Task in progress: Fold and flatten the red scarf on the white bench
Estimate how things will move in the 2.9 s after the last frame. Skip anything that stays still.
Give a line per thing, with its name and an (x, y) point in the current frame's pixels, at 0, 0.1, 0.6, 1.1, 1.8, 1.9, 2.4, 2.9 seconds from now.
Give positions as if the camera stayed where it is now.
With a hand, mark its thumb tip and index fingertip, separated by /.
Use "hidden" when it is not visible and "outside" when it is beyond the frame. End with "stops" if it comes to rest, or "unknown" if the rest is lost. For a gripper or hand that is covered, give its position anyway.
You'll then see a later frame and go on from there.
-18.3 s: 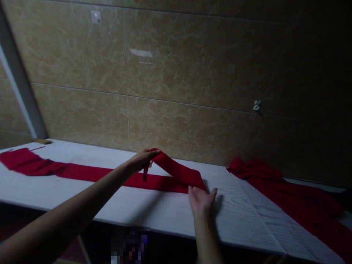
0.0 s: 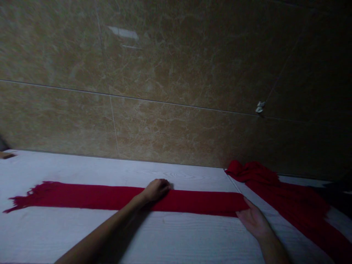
long red fringed scarf: (132, 197) (132, 198) (127, 197) (127, 198) (131, 199) (132, 198) (136, 202) (145, 204)
left hand: (169, 188)/(168, 192) (170, 188)/(169, 192) (172, 189)/(170, 192) (172, 195)/(175, 191) (173, 197)/(176, 195) (173, 197)/(175, 195) (204, 228)/(209, 200) (202, 223)/(213, 217)
right hand: (239, 198)/(236, 192) (239, 198)/(236, 191) (239, 198)/(235, 190) (242, 200)/(237, 191) (259, 212)/(245, 200) (260, 212)/(247, 201) (267, 211)/(254, 201) (273, 223)/(264, 210)

